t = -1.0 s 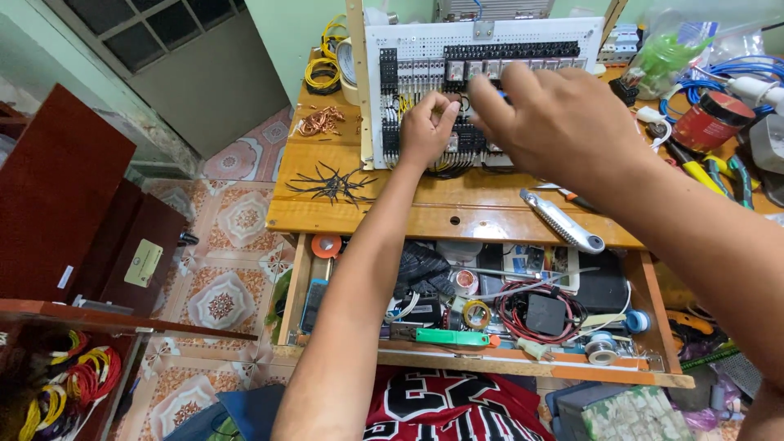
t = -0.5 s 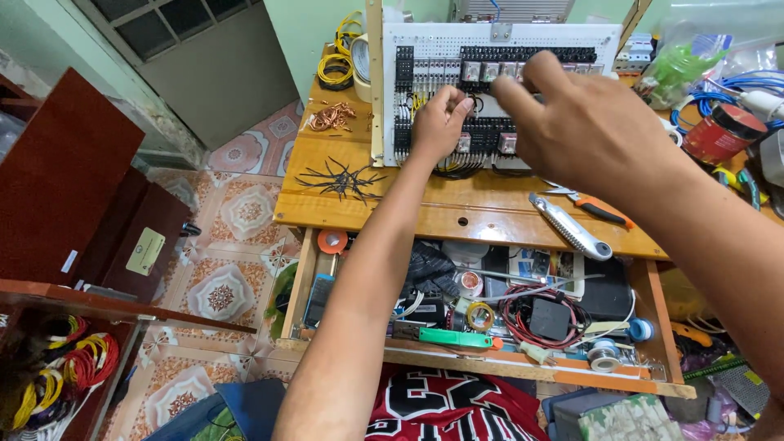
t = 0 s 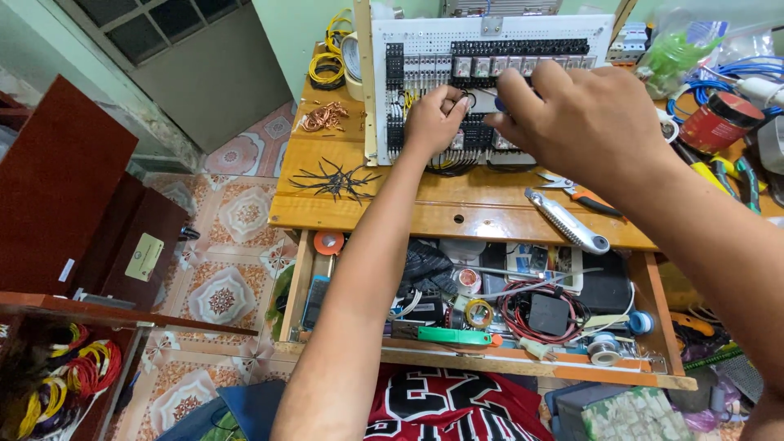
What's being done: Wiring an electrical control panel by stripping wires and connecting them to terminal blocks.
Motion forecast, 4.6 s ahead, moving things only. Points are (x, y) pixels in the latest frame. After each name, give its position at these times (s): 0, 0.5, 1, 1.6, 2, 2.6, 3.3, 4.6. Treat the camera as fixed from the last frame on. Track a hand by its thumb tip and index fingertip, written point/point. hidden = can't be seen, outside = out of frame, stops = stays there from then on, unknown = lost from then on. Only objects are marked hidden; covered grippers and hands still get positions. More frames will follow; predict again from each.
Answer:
blue-handled screwdriver: (499, 115) (514, 119) (529, 122) (517, 131) (503, 159) (498, 142) (506, 150) (630, 235)
short black wire: (469, 97) (471, 95) (467, 94) (464, 96) (465, 95) (466, 96) (474, 91) (235, 378)
left hand: (466, 100)/(460, 103) (465, 98)/(459, 102) (465, 96)/(461, 99) (470, 96)/(467, 91) (470, 96)/(468, 90) (465, 99)/(467, 92) (478, 93)/(480, 89) (256, 370)/(264, 354)
right hand: (491, 114)/(527, 94) (504, 113)/(509, 88) (530, 118)/(570, 142) (520, 128)/(556, 152) (495, 173)/(521, 182) (508, 169)/(486, 145) (524, 171)/(517, 161) (612, 233)/(633, 212)

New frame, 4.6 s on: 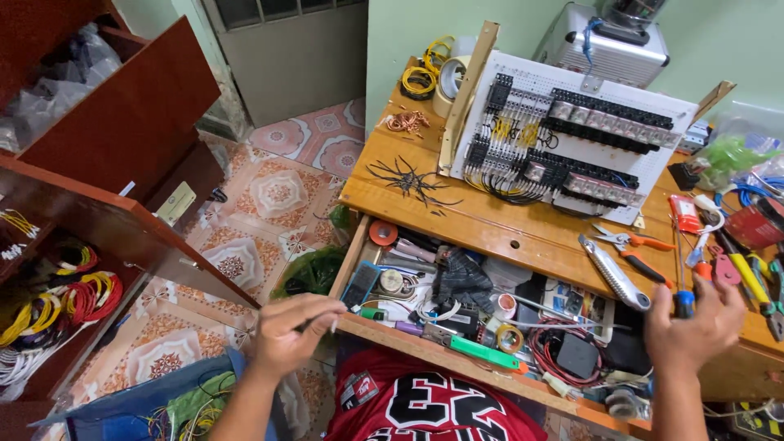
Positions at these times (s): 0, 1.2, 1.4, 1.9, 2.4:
short black wire: (314, 322) (302, 290) (301, 289) (298, 286) (305, 299)
left hand: (336, 320)/(342, 308) (277, 310)/(282, 308) (268, 316)/(279, 315) (264, 326)/(269, 331) (270, 311)/(268, 315)
right hand: (666, 290)/(691, 276) (294, 298)/(297, 294) (274, 317)/(280, 316) (286, 294)/(292, 292) (297, 308)/(301, 302)

